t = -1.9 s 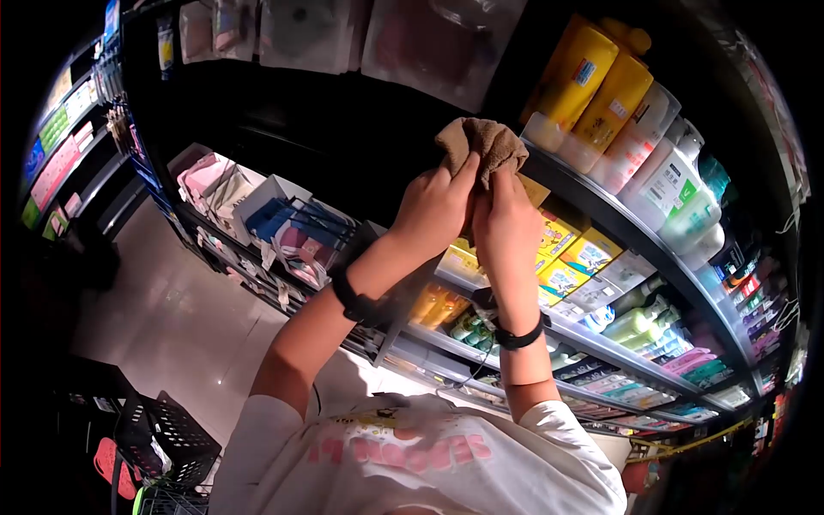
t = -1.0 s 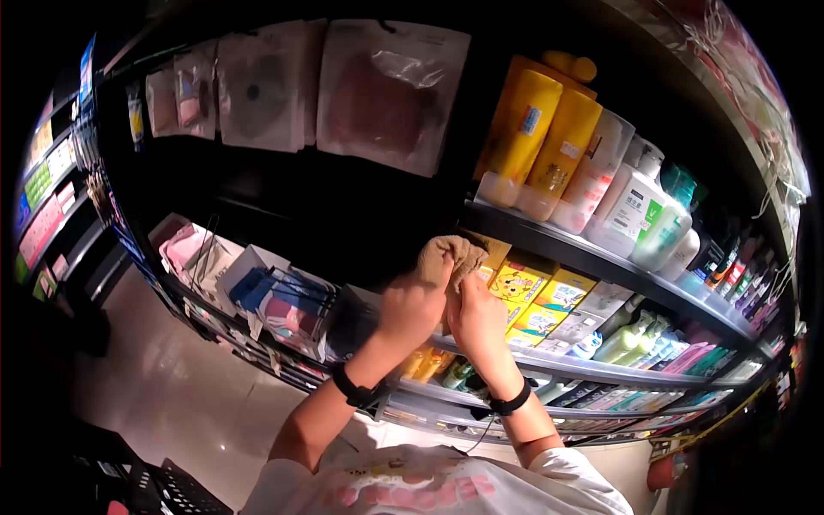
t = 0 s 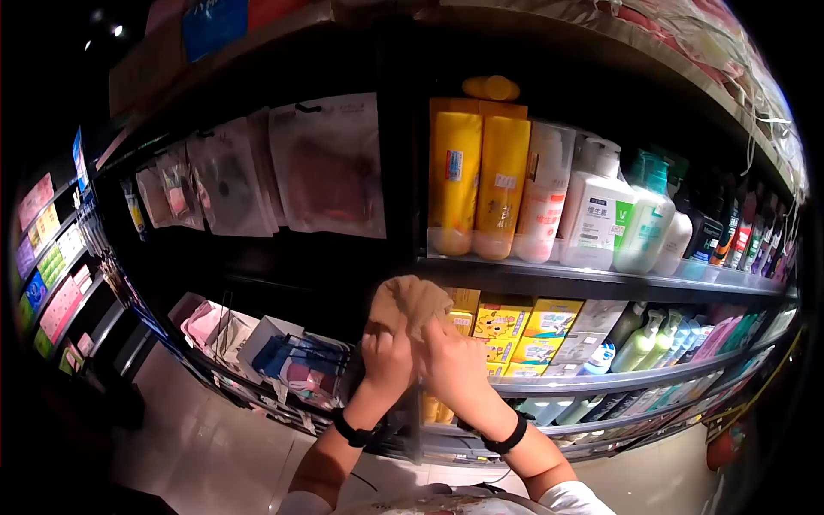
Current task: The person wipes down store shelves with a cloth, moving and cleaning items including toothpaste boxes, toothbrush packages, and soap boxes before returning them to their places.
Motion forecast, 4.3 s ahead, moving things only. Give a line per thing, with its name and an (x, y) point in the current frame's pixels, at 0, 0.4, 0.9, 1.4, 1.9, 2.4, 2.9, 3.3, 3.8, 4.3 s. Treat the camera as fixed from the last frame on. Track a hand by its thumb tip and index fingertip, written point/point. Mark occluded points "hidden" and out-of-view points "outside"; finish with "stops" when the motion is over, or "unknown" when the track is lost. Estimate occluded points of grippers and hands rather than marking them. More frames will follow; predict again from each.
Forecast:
brown cleaning cloth: (411, 306) (402, 306) (400, 315) (400, 341) (414, 383) (468, 391) (428, 389) (483, 396) (423, 394) (404, 410)
left hand: (415, 322)/(401, 297) (404, 326)/(399, 299) (400, 345)/(395, 317) (398, 364)/(395, 342) (415, 399)/(413, 379) (460, 407)/(464, 382) (428, 409)/(427, 383) (475, 419)/(479, 388) (414, 416)/(413, 390) (404, 425)/(402, 407)
right hand: (415, 338)/(426, 321) (409, 346)/(418, 329) (403, 352)/(411, 339) (401, 370)/(404, 351) (419, 403)/(422, 395) (469, 410)/(475, 403) (431, 407)/(438, 392) (482, 413)/(489, 402) (421, 413)/(429, 400) (412, 429)/(413, 417)

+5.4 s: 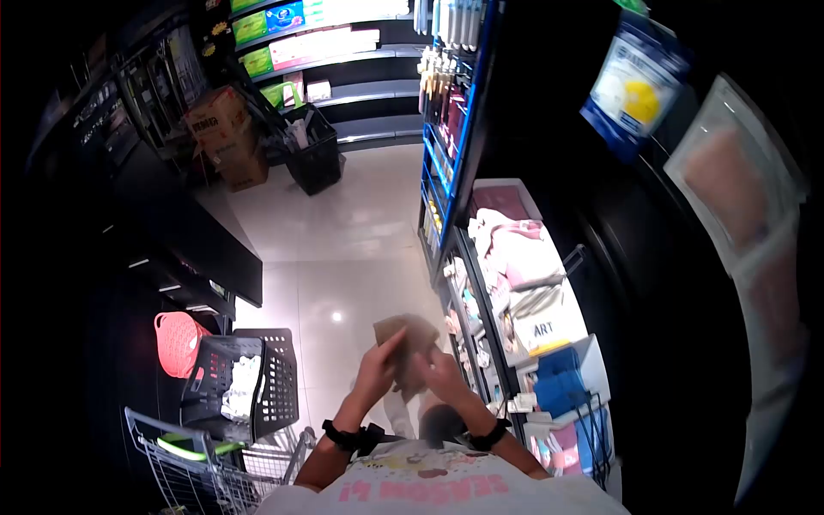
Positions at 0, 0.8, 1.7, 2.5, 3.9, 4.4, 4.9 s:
brown cleaning cloth: (407, 348) (409, 103) (420, 102) (412, 127) (409, 80) (406, 79) (387, 118)
pink toothbrush package: hidden (422, 74) (422, 74) (422, 74) (438, 91) (439, 79) (436, 104)
left hand: (394, 355)/(403, 328) (401, 110)/(395, 88) (416, 111)/(428, 105) (406, 110)/(418, 109) (423, 87)/(429, 86) (403, 79)/(413, 73) (392, 113)/(400, 117)
right hand: (415, 354)/(418, 346) (413, 113)/(416, 111) (426, 102)/(433, 98) (418, 126)/(427, 124) (412, 78)/(422, 77) (413, 75)/(423, 79) (400, 113)/(407, 117)

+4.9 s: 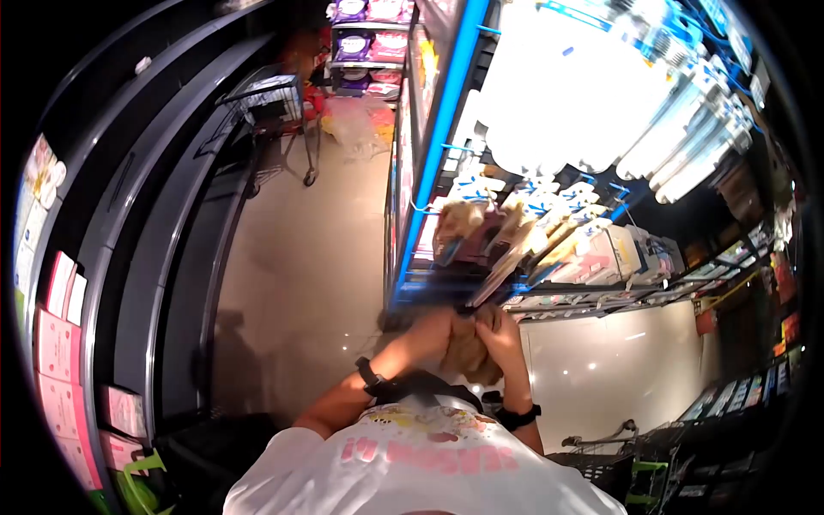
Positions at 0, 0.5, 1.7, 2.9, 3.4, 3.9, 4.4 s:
brown cleaning cloth: (470, 348) (354, 226) (425, 135) (423, 110) (421, 101) (416, 63) (413, 49)
left hand: (456, 336)/(465, 323) (345, 235)/(350, 215) (415, 134)/(427, 121) (411, 111)/(419, 102) (410, 103)/(422, 93) (407, 66)/(419, 55) (406, 52)/(415, 43)
right hand: (476, 321)/(482, 309) (370, 222)/(377, 184) (404, 157)/(417, 146) (403, 127)/(421, 119) (408, 114)/(428, 101) (404, 72)/(422, 63) (402, 55)/(419, 49)

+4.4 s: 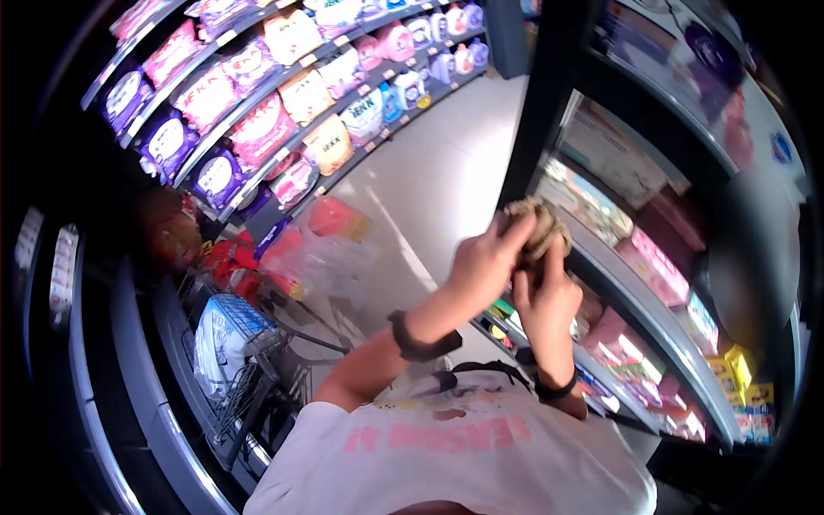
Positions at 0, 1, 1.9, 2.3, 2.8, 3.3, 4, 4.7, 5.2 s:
brown cleaning cloth: (537, 232) (529, 241) (519, 221) (521, 253) (595, 306) (577, 428) (581, 372) (581, 370) (593, 379)
left hand: (515, 245)/(529, 210) (508, 242)/(520, 226) (500, 218)/(511, 193) (492, 265)/(504, 265) (572, 340)/(604, 316) (560, 448)/(586, 449) (569, 376)/(580, 361) (575, 382)/(578, 356) (589, 395)/(594, 368)
right hand: (523, 267)/(556, 229) (521, 269)/(531, 245) (502, 220)/(506, 220) (515, 260)/(521, 264) (582, 324)/(609, 314) (565, 425)/(582, 410) (582, 380)/(597, 371) (584, 383)/(589, 370) (595, 389)/(603, 372)

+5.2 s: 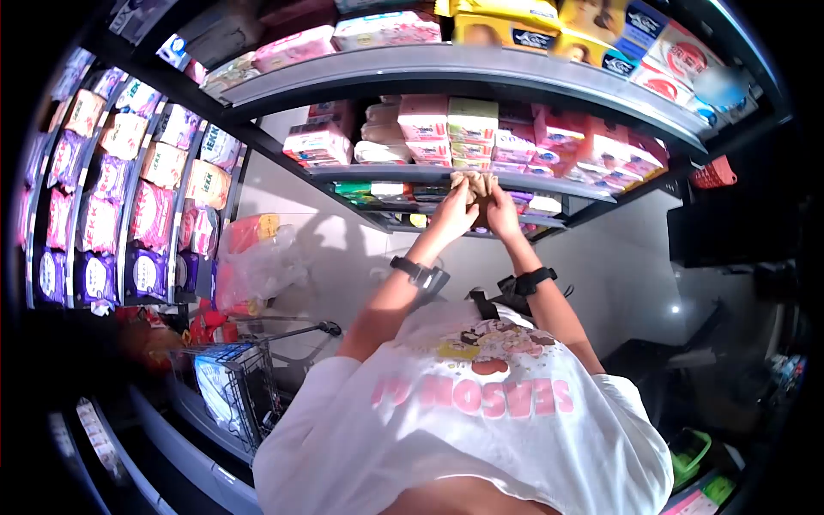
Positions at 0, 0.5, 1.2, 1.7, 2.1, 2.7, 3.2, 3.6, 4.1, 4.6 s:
brown cleaning cloth: (475, 188) (498, 193) (539, 212) (512, 256) (555, 279) (523, 307) (497, 314) (531, 328) (529, 342) (541, 356)
green OMO soap pack: (472, 117) (478, 123) (514, 196) (514, 194) (540, 233) (541, 249) (517, 258) (541, 289) (571, 299) (578, 321)
left hand: (476, 203)/(462, 176) (473, 145)/(463, 117) (524, 206)/(521, 163) (508, 179)/(513, 119) (521, 293)/(561, 148) (523, 320)/(571, 158) (493, 331)/(547, 161) (518, 351)/(572, 192) (552, 331)/(589, 224) (560, 359)/(606, 272)
right hand: (492, 197)/(485, 176) (513, 176)/(504, 168) (555, 181)/(550, 178) (537, 206)/(540, 221) (605, 238)/(583, 235) (590, 292)/(574, 271) (522, 295)/(535, 282) (595, 301)/(574, 275) (604, 333)/(589, 253) (603, 344)/(596, 250)

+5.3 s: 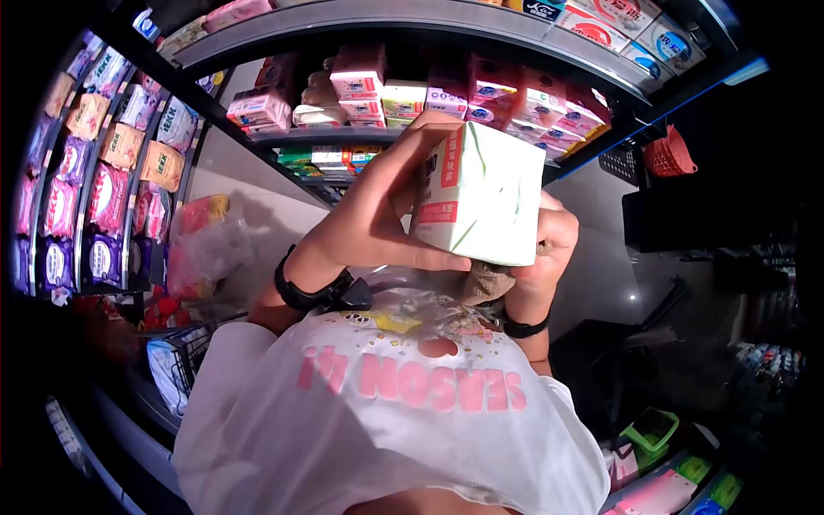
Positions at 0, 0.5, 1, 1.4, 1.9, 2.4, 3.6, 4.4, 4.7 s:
brown cleaning cloth: (487, 283) (439, 229) (434, 239) (451, 249) (494, 226) (481, 203) (511, 181) (514, 229) (493, 252)
green OMO soap pack: (480, 193) (443, 149) (395, 166) (436, 183) (482, 153) (446, 163) (412, 78) (408, 72) (408, 72)
left hand: (460, 268)/(478, 131) (360, 138)/(456, 118) (352, 176)/(412, 110) (421, 174)/(441, 151) (495, 182)/(466, 128) (436, 149)/(447, 124) (415, 92)/(400, 77) (507, 233)/(503, 217) (485, 263)/(494, 252)
right hand: (515, 282)/(499, 240) (431, 227)/(452, 201) (445, 206)/(453, 198) (452, 203)/(455, 203) (501, 183)/(498, 185) (478, 145)/(486, 159) (535, 136)/(525, 144) (515, 227)/(523, 192) (481, 273)/(501, 234)

